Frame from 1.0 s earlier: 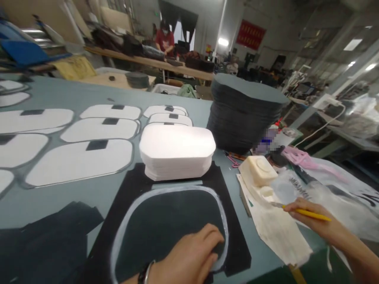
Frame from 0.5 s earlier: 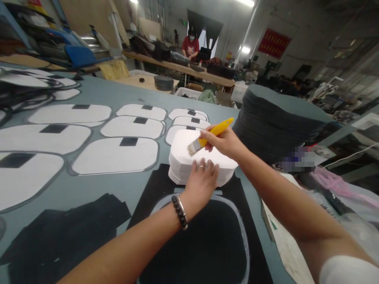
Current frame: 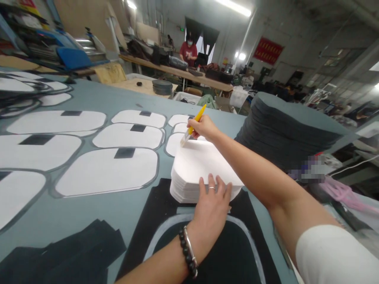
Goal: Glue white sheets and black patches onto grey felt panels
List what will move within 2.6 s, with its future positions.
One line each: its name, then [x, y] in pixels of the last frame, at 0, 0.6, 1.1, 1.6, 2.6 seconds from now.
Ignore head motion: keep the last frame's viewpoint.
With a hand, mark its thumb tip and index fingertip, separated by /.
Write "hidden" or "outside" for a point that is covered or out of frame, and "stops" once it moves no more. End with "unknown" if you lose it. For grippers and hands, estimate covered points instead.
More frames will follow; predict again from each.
yellow-handled glue brush: [194, 125] [217, 125] [250, 143] [210, 168] [273, 166]
right hand: [189, 125]/[188, 129] [216, 131]/[214, 130] [247, 147]/[248, 152] [206, 175]/[204, 178] [267, 164]/[267, 170]

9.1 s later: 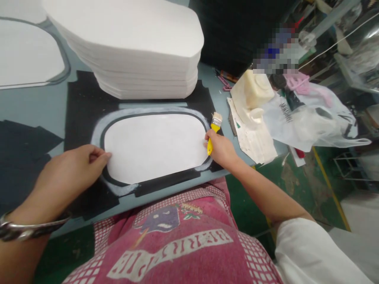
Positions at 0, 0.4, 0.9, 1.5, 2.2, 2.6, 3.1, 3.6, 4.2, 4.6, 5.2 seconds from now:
yellow-handled glue brush: [213, 134] [214, 135] [211, 136] [203, 128] [190, 125] [219, 132] [220, 128] [226, 123] [166, 106] [189, 111] [178, 130]
left hand: [109, 154]/[100, 161] [107, 155]/[104, 161] [108, 152]/[101, 157] [175, 145]/[173, 126] [157, 145]/[149, 127] [92, 161]/[85, 158] unknown
right hand: [212, 144]/[206, 138] [207, 144]/[208, 139] [206, 145]/[206, 143] [193, 139]/[193, 136] [178, 137]/[179, 129] [212, 137]/[211, 136] [213, 139]/[209, 132] [213, 129]/[210, 127] [151, 100]/[163, 109] [175, 116]/[176, 107] [166, 137]/[163, 137]

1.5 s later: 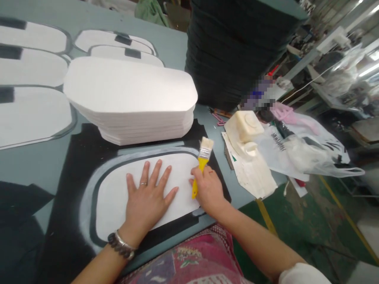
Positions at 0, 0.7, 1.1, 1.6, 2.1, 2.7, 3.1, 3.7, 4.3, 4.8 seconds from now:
yellow-handled glue brush: [201, 166] [188, 164] [217, 169] [218, 164] [223, 166] [165, 155] [187, 164] [176, 182] [184, 171] [182, 162]
small black patch: hidden hidden hidden hidden hidden hidden hidden outside [157, 187] [161, 172]
left hand: [174, 187]/[172, 167] [155, 191]/[147, 171] [84, 220]/[78, 216] unknown
right hand: [192, 179]/[191, 175] [176, 178]/[177, 169] [210, 176]/[210, 173] [211, 175]/[208, 168] [211, 173]/[208, 169] [151, 152]/[162, 156] [173, 169]/[175, 157] [164, 190]/[161, 188] [166, 183]/[173, 176] [170, 170]/[172, 168]

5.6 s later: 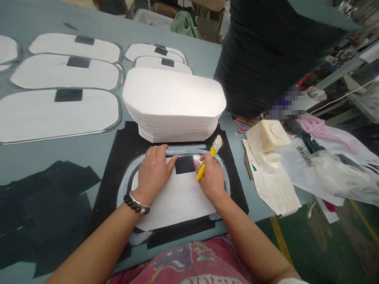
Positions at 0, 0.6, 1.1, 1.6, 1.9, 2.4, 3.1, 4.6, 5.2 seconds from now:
yellow-handled glue brush: [208, 159] [149, 204] [103, 204] [116, 172] [144, 147] [174, 145] [160, 151] [238, 178] [238, 226]
left hand: [175, 158]/[168, 150] [199, 229]/[197, 216] [192, 227]/[197, 214] [185, 206]/[191, 193] [186, 202]/[190, 193] [184, 211]/[190, 193] [183, 208]/[189, 192] [187, 206]/[188, 191] [188, 209]/[188, 195]
right hand: [197, 163]/[200, 162] [138, 223]/[141, 216] [95, 227]/[99, 228] [109, 176]/[112, 181] [135, 151]/[143, 157] [169, 144]/[172, 152] [153, 152]/[160, 157] [232, 171]/[235, 184] [234, 213]/[235, 227]

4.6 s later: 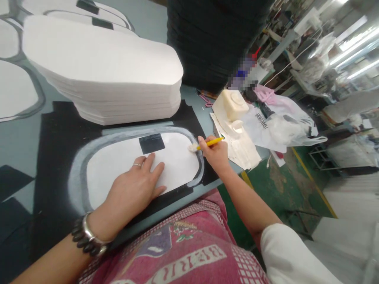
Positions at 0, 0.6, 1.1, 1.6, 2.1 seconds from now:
yellow-handled glue brush: [205, 144] [210, 183] [157, 118] [46, 211] [138, 193]
left hand: [161, 182]/[160, 169] [162, 183]/[160, 172] [160, 185]/[168, 174] unknown
right hand: [199, 138]/[204, 150] [205, 173]/[208, 185] [138, 179]/[139, 179] [35, 234]/[66, 218] [144, 202]/[138, 201]

